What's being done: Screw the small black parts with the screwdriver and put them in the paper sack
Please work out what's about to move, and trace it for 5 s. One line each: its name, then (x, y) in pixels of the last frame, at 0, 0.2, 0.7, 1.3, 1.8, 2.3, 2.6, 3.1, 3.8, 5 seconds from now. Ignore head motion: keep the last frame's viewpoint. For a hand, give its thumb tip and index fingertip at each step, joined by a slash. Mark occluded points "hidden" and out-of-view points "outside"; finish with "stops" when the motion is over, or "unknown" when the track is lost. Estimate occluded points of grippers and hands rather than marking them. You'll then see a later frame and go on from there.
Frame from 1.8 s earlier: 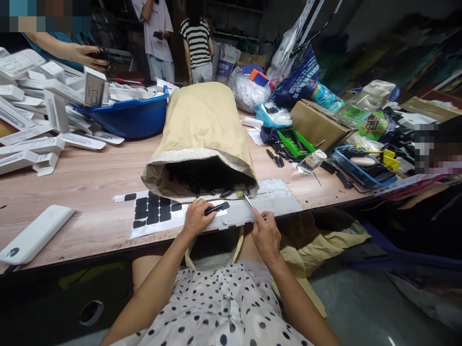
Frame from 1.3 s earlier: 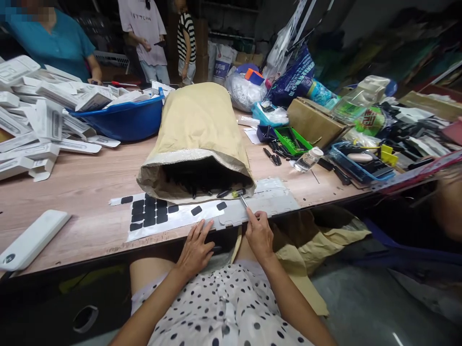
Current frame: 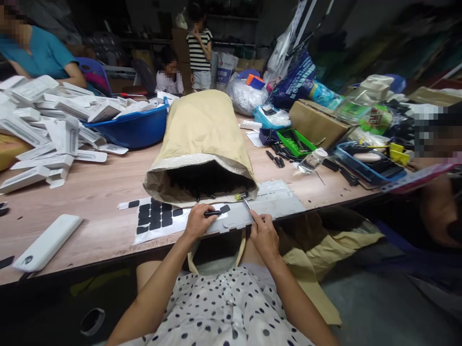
small hammer with yellow tip and black handle: (249, 210) (252, 211) (237, 220) (237, 220) (254, 210) (252, 210) (253, 210) (253, 210) (250, 210) (252, 215)
slim black plastic part: (212, 213) (213, 214) (216, 210) (216, 212) (219, 214) (220, 248) hidden hidden hidden hidden
left hand: (215, 215)/(216, 212) (214, 215)/(216, 212) (217, 213)/(218, 211) (216, 214)/(218, 210) (219, 217)/(220, 215) (218, 250)/(218, 250) (221, 248)/(219, 247) (220, 248)/(220, 249) (210, 197)/(212, 196) (215, 215)/(217, 212)
right hand: (255, 222)/(249, 210) (256, 222)/(251, 210) (244, 234)/(234, 221) (245, 232)/(237, 219) (259, 222)/(252, 211) (258, 222)/(252, 211) (259, 222)/(252, 211) (258, 223)/(252, 211) (256, 223)/(249, 211) (252, 223)/(248, 211)

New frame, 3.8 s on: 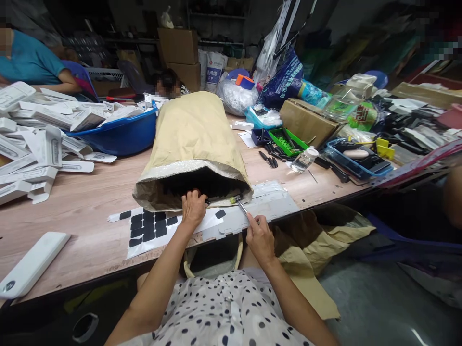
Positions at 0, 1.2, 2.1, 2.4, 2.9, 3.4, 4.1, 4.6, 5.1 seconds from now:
small hammer with yellow tip and black handle: (245, 212) (247, 217) (224, 230) (242, 216) (244, 213) (244, 213) (242, 213) (242, 214) (231, 222)
slim black plastic part: hidden (210, 218) (207, 219) (212, 218) (223, 242) hidden hidden hidden hidden
left hand: (204, 202)/(206, 200) (210, 220)/(212, 216) (211, 220)/(213, 219) (212, 221)/(213, 218) (220, 243)/(221, 239) (211, 259)/(214, 253) (187, 197)/(185, 197) (208, 218)/(211, 214) (209, 217)/(211, 214)
right hand: (252, 225)/(244, 213) (248, 225)/(243, 213) (232, 242)/(222, 228) (249, 227)/(241, 216) (251, 224)/(243, 214) (251, 224)/(243, 213) (249, 225)/(242, 213) (249, 224)/(242, 213) (238, 230)/(229, 219)

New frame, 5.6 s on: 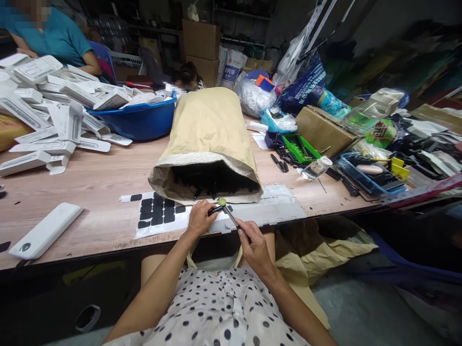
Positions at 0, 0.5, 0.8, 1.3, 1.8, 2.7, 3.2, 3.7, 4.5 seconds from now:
small hammer with yellow tip and black handle: (234, 219) (254, 209) (252, 208) (252, 207) (253, 209) (261, 205) (239, 219) (231, 224) (251, 209)
slim black plastic part: (215, 210) (216, 210) (224, 240) hidden hidden hidden hidden hidden hidden
slim black plastic part: hidden hidden hidden hidden hidden (217, 209) (217, 210) (215, 211) (224, 232)
left hand: (214, 212)/(217, 210) (216, 212)/(216, 209) (223, 244)/(227, 239) (212, 254)/(215, 247) (198, 184)/(200, 181) (216, 212)/(217, 207) (217, 212)/(218, 209) (218, 212)/(219, 209) (223, 236)/(226, 232)
right hand: (240, 230)/(232, 219) (261, 219)/(254, 211) (260, 219)/(252, 210) (259, 218)/(252, 209) (257, 221)/(252, 210) (260, 217)/(258, 204) (241, 230)/(235, 215) (236, 232)/(227, 219) (256, 215)/(249, 207)

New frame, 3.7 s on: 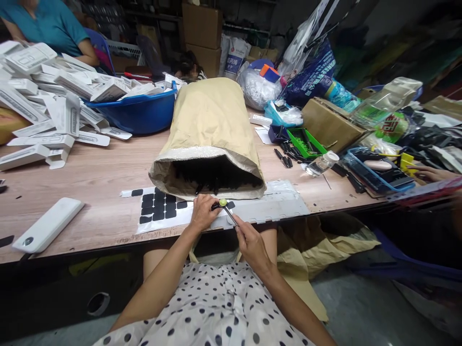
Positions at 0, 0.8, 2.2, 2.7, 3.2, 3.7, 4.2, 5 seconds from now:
small hammer with yellow tip and black handle: (233, 219) (253, 204) (260, 212) stops
brown paper sack with rolled rim: (217, 254) (217, 254) hidden hidden (216, 243) (215, 241) (218, 242) (221, 247)
slim black plastic part: (217, 206) (226, 227) hidden hidden hidden hidden hidden hidden
left hand: (220, 207)/(221, 204) (225, 231)/(228, 228) unknown
right hand: (238, 227)/(229, 214) (258, 211)/(252, 202) unknown

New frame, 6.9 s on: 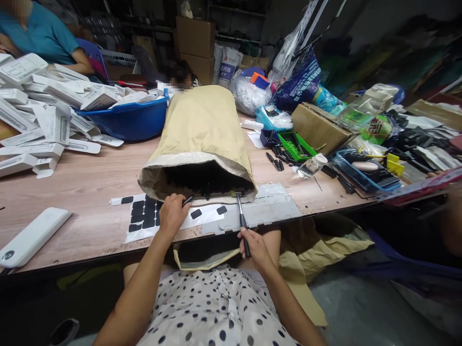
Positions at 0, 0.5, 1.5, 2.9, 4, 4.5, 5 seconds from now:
small hammer with yellow tip and black handle: (243, 220) (252, 224) (235, 225) (247, 215) (247, 215) (237, 221) (232, 224)
slim black plastic part: (187, 200) (211, 211) (212, 210) hidden hidden hidden hidden
left hand: (186, 203)/(186, 203) (213, 212)/(212, 209) (213, 213)/(215, 209) (209, 255)/(212, 250) (212, 211)/(211, 208) (213, 210)/(215, 206) (213, 211)/(216, 207)
right hand: (239, 226)/(237, 237) (245, 237)/(241, 236) (238, 240)/(234, 224) (252, 228)/(247, 215) (252, 227)/(247, 214) (240, 237)/(235, 223) (236, 240)/(230, 224)

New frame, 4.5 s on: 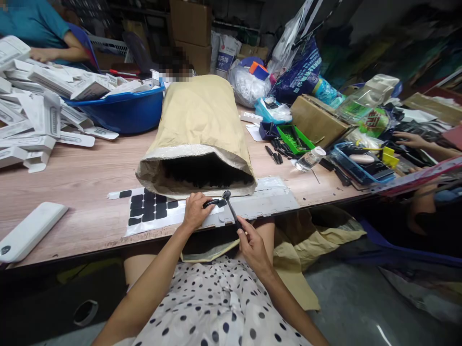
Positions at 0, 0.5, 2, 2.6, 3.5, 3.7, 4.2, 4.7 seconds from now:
small hammer with yellow tip and black handle: (235, 214) (230, 217) (248, 202) (250, 206) (232, 217) (227, 218) (248, 205) (244, 206)
slim black plastic part: hidden hidden hidden (212, 204) (212, 204) (210, 205) (213, 205) (222, 245)
left hand: (212, 203)/(214, 200) (212, 204)/(214, 201) (203, 182)/(201, 180) (210, 206)/(212, 204) (214, 206)/(215, 204) (214, 207)/(215, 205) (214, 207)/(214, 204) (221, 246)/(223, 242)
right hand: (239, 229)/(233, 216) (235, 231)/(228, 217) (250, 220)/(249, 206) (251, 218)/(250, 205) (236, 229)/(230, 214) (233, 230)/(226, 215) (253, 217)/(249, 206) (249, 218)/(245, 205)

